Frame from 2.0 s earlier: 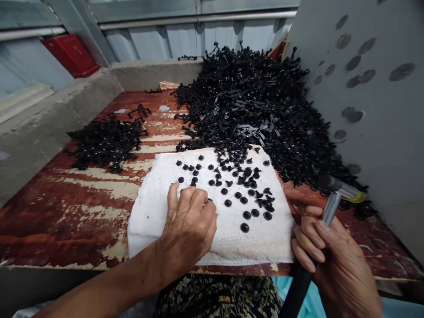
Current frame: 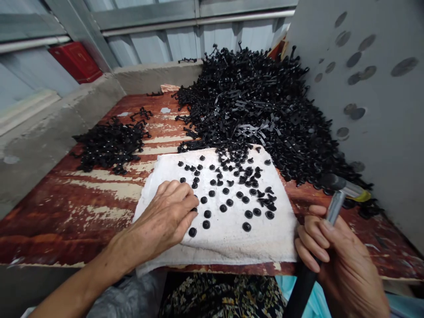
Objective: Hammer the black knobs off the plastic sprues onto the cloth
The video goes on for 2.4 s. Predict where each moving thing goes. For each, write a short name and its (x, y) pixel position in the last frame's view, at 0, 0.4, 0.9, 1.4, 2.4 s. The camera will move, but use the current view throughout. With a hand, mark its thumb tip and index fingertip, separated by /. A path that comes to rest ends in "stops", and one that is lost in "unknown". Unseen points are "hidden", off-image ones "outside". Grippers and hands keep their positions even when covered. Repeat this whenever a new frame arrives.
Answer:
small mallet with yellow tip and black grip: (324, 230) (324, 231) (326, 231) (326, 229) (335, 234)
left hand: (192, 209)/(195, 214) (202, 209)/(208, 218) (219, 209)/(219, 212) (218, 214)/(221, 220) (243, 200)/(246, 208)
right hand: (316, 217)/(313, 211) (319, 217)/(314, 211) (320, 218)/(315, 210) (319, 217)/(315, 211) (330, 216)/(319, 209)

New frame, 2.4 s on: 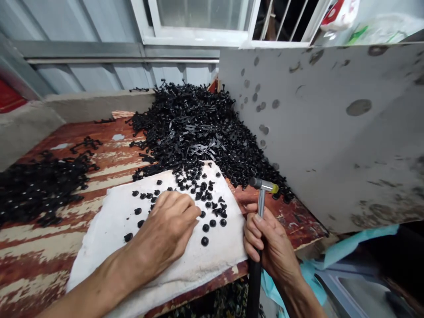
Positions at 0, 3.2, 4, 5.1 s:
small mallet with yellow tip and black grip: (259, 228) (274, 221) (265, 221) (262, 219)
right hand: (253, 214)/(250, 210) (270, 207)/(259, 208) (264, 209)/(254, 207) (262, 210)/(255, 210)

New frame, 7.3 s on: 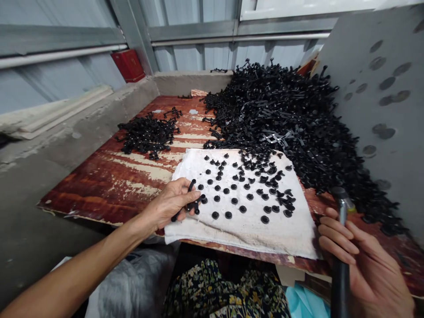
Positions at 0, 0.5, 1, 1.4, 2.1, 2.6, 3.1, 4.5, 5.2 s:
small mallet with yellow tip and black grip: (342, 237) (341, 236) (342, 235) (341, 235) (250, 213) (226, 205) (225, 211) (260, 233) (259, 233)
bunch of black plastic strips: (189, 201) (190, 202) (190, 201) (190, 201) (186, 200) (171, 207) (172, 205) (188, 208) (189, 208)
left hand: (207, 193)/(194, 192) (207, 194)/(195, 192) (208, 194)/(195, 192) (208, 193)/(195, 193) (203, 189)/(189, 189) (189, 197)/(181, 195) (189, 200)/(182, 198) (207, 205)/(194, 204) (205, 204)/(193, 204)
right hand: (338, 229)/(343, 218) (337, 227)/(340, 216) (337, 227)/(339, 218) (336, 223)/(338, 216) (258, 222)/(235, 191) (243, 214)/(213, 192) (240, 223)/(210, 199) (260, 235)/(247, 213) (259, 235)/(246, 213)

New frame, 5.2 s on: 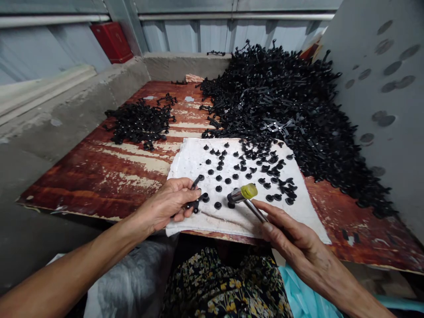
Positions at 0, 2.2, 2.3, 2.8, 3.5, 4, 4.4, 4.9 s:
small mallet with yellow tip and black grip: (264, 221) (235, 209) (253, 205) (277, 219) (276, 223) stops
bunch of black plastic strips: (191, 199) (193, 197) (192, 198) (203, 219) (206, 218) (207, 217) (206, 217) (202, 215)
left hand: (208, 194)/(195, 195) (203, 194)/(199, 195) (199, 196)/(198, 194) (215, 204)/(204, 218) (217, 204)/(208, 216) (217, 204)/(208, 215) (215, 204)/(207, 215) (214, 203)/(202, 212)
right hand: (264, 224)/(249, 202) (247, 221)/(220, 191) (252, 211)/(235, 178) (273, 213)/(259, 192) (274, 219)/(260, 198) stops

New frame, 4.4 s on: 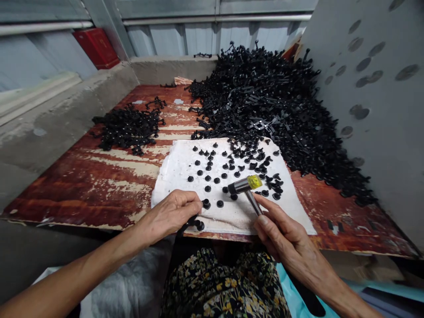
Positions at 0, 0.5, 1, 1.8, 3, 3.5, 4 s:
small mallet with yellow tip and black grip: (262, 218) (262, 218) (255, 220) hidden (234, 225) (253, 228) (257, 230)
bunch of black plastic strips: (194, 218) (190, 216) (188, 213) (187, 213) (187, 206) stops
left hand: (203, 205)/(196, 216) (202, 204)/(191, 214) (205, 205)/(189, 211) (201, 205)/(187, 210) (200, 204)/(191, 207) (200, 204)/(190, 205) (200, 203)/(190, 204)
right hand: (259, 215)/(247, 197) (259, 215)/(246, 197) (253, 224)/(238, 193) unknown

